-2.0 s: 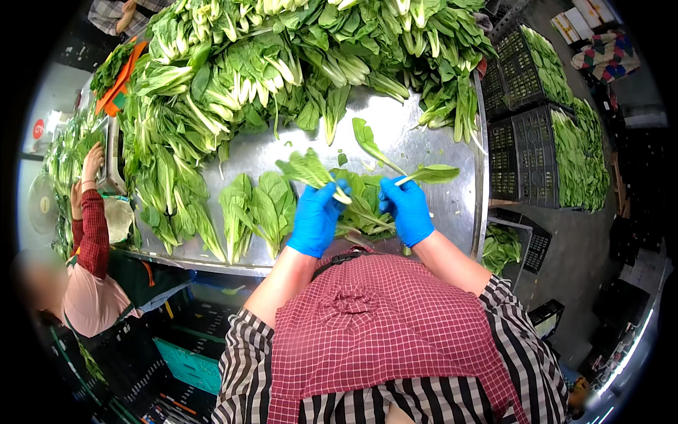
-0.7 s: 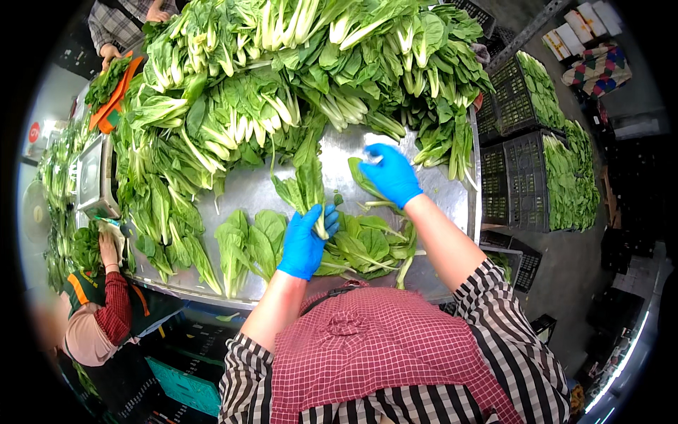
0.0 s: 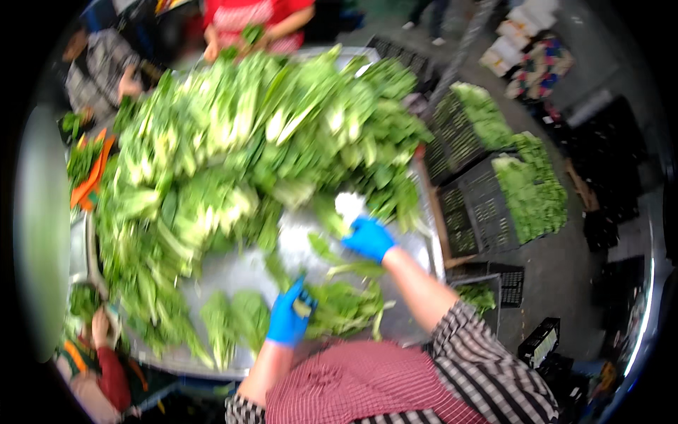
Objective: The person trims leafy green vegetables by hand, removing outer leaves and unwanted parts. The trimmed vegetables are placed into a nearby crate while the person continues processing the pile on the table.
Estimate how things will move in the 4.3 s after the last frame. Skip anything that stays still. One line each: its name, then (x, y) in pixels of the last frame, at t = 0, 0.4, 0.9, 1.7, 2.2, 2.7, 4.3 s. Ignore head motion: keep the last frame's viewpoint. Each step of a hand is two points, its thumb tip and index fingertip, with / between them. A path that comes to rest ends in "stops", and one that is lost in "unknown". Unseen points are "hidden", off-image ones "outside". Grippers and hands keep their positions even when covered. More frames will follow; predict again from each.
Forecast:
small bok choy bunch: (286, 281) (287, 283) (299, 293) (299, 293) (301, 292) (306, 293) (291, 290)
bok choy head: (332, 218) (341, 240) (341, 241) (341, 242) (340, 241) (340, 241) (347, 251)
left hand: (298, 285)/(302, 282) (293, 285)/(304, 282) (311, 301)/(316, 293) (310, 304)/(314, 295) (303, 299)/(315, 294) (312, 307)/(316, 300) (309, 298)/(309, 286)
right hand: (344, 241)/(352, 231) (358, 261)/(362, 258) (357, 259)/(359, 257) (358, 256)/(359, 256) (357, 255)/(358, 256) (357, 256)/(358, 257) (358, 286)/(353, 284)

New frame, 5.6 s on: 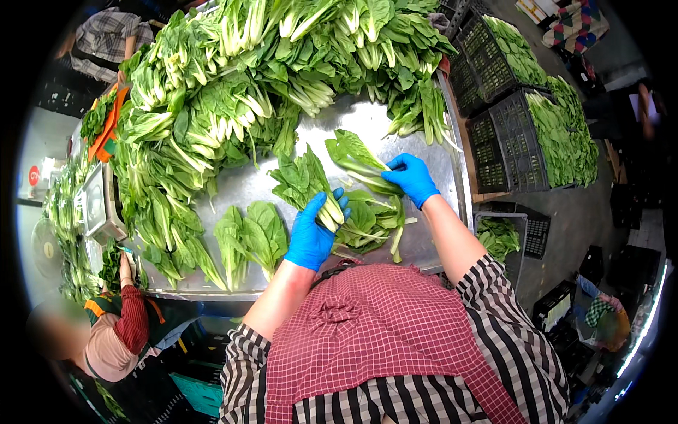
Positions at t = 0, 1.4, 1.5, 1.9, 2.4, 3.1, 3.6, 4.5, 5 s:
small bok choy bunch: (308, 187) (323, 191) (323, 192) (316, 191) (308, 193) (294, 193) (227, 248) stops
bok choy head: (407, 112) (425, 113) (423, 118) (347, 169) (344, 173) hidden hidden hidden hidden
left hand: (320, 195)/(328, 189) (339, 205)/(341, 201) (338, 208)/(341, 202) (341, 204)/(339, 190) (331, 203)/(332, 190) (311, 197)/(318, 195) (252, 264)/(235, 252) (242, 271)/(207, 255) (259, 248)/(233, 227)
right hand: (384, 173)/(388, 168) (419, 134)/(417, 129) (416, 139)/(412, 134) (354, 211)/(362, 203) (346, 218)/(360, 196) (346, 233)/(349, 227) (384, 226)/(383, 218) (410, 154)/(422, 146) (410, 147)/(420, 143)

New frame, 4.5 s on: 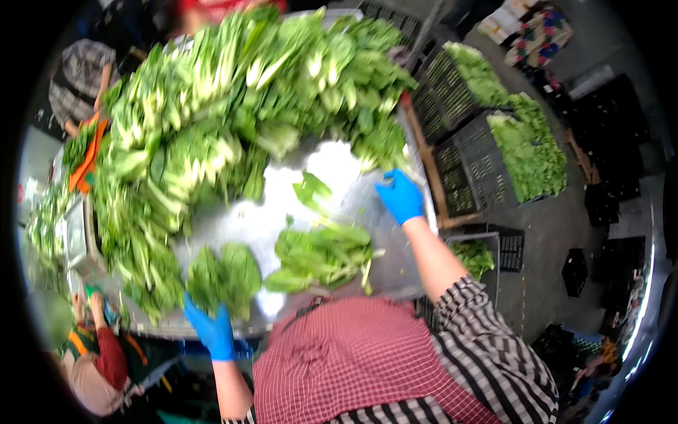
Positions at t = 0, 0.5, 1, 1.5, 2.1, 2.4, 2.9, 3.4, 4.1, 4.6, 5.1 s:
long-leaved bok choy: (373, 148) (374, 151) (326, 193) (277, 228) (278, 243) (279, 246) (280, 232) (262, 237) (277, 235) (284, 238) (275, 240)
bok choy head: hidden hidden (384, 159) (384, 159) (383, 158) (366, 179) (314, 223) (328, 233) hidden hidden hidden
broad-leaved bok choy: hidden hidden hidden hidden hidden (380, 146) (380, 146) (380, 146) (384, 149) (381, 178) (348, 185)
left hand: (221, 308)/(188, 293) (236, 286)/(211, 266) (242, 282)/(221, 263) (300, 255)/(300, 239) (304, 260)/(303, 246) (305, 257)/(304, 245) (311, 248)/(310, 236) (291, 252)/(293, 242) (300, 256)/(298, 237) (307, 259)/(306, 241) (298, 253)/(302, 243)
right hand: (374, 190)/(385, 181) (374, 182)/(384, 178) (333, 235)/(343, 229) (310, 271)/(316, 260) (399, 181)/(407, 170) (371, 203)/(374, 202) (324, 251)/(325, 259) (336, 248)/(342, 253) (372, 171)/(379, 173) (367, 216)/(371, 210) (362, 218)/(360, 214)

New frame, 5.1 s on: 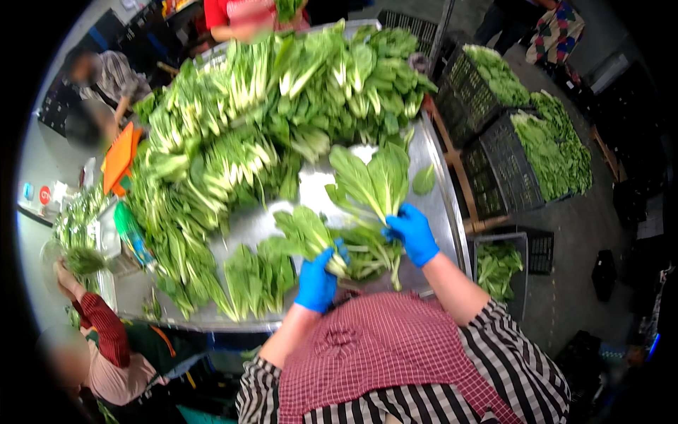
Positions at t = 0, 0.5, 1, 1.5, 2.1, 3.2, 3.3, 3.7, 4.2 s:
split bok choy leaf: (344, 194) (344, 194) (344, 194) (344, 194) (344, 194) (344, 194) (344, 194) (340, 206) (364, 218)
long-leaved bok choy: (307, 237) (306, 229) (308, 233) (311, 235) (313, 226) (235, 259) (233, 276) (237, 280) (239, 280)
broad-leaved bok choy: (376, 184) (340, 213) (325, 242) (321, 244) (356, 227) hidden hidden hidden hidden
left hand: (329, 250)/(333, 241) (339, 246)/(335, 231) (330, 245)/(328, 233) (332, 250)/(331, 230) (337, 253)/(335, 232) (251, 287)/(243, 271) (245, 303)/(220, 287) (249, 310)/(221, 296) (321, 291)/(299, 261)
right hand: (390, 216)/(389, 213) (358, 249)/(359, 237) (355, 265)/(358, 259) (353, 272)/(354, 267) (351, 260)/(351, 243) (392, 266)/(394, 250) (389, 257)/(390, 239) (350, 224)/(346, 208) (373, 212)/(370, 204)

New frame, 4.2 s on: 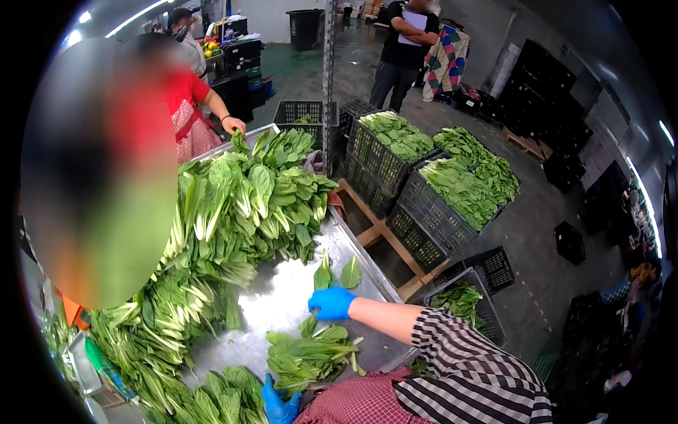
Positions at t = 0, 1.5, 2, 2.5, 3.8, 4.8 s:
small bok choy head: (323, 275) (352, 277) (291, 314) (279, 342) (274, 352) (270, 354)
left hand: (297, 396)/(266, 376) (315, 380)/(296, 360) (301, 377)/(292, 363) (302, 358)/(296, 350) stops
right hand: (316, 316)/(312, 309) (329, 295)/(331, 297) (328, 324)/(322, 323) (312, 358)/(309, 350) (314, 373)/(309, 368) (312, 360)/(310, 355)

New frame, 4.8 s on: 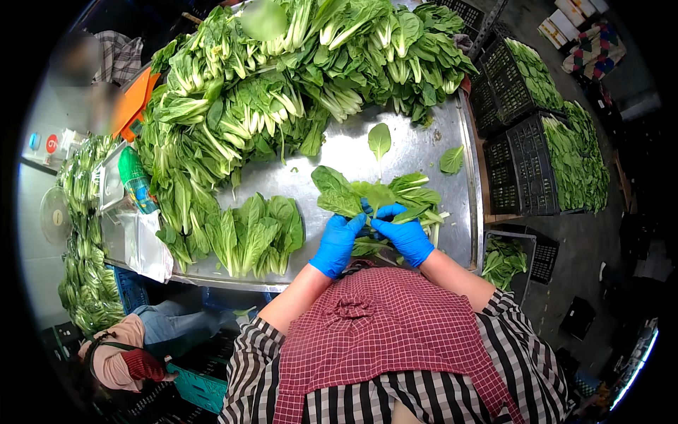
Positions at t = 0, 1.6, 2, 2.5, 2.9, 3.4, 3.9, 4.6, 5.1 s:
small bok choy head: (341, 193) (309, 203) (309, 201) (340, 168) (341, 178) (334, 173) hidden hidden hidden
round-leaved bok choy: (404, 37) (403, 33) (444, 37) (333, 143) (332, 156) (341, 176) (327, 171) (310, 152) (303, 147)
slender bok choy: hidden hidden hidden hidden hidden (362, 26) (362, 26) (385, 59) (328, 133)
left hand: (362, 215)/(366, 207) (327, 214)/(331, 210) (325, 211)/(326, 206) (360, 171)/(359, 155) (358, 185)/(357, 166) (375, 200)/(370, 180) (360, 200)/(360, 185) (348, 175)/(344, 160) (344, 163)/(338, 148)
right hand: (374, 223)/(375, 217) (407, 53)/(414, 56) (451, 72)/(455, 69) (383, 182)/(385, 177) (369, 195)/(374, 180) (382, 182)/(384, 183) (359, 72)/(359, 44) (398, 81)/(396, 72) (368, 156)/(362, 133)

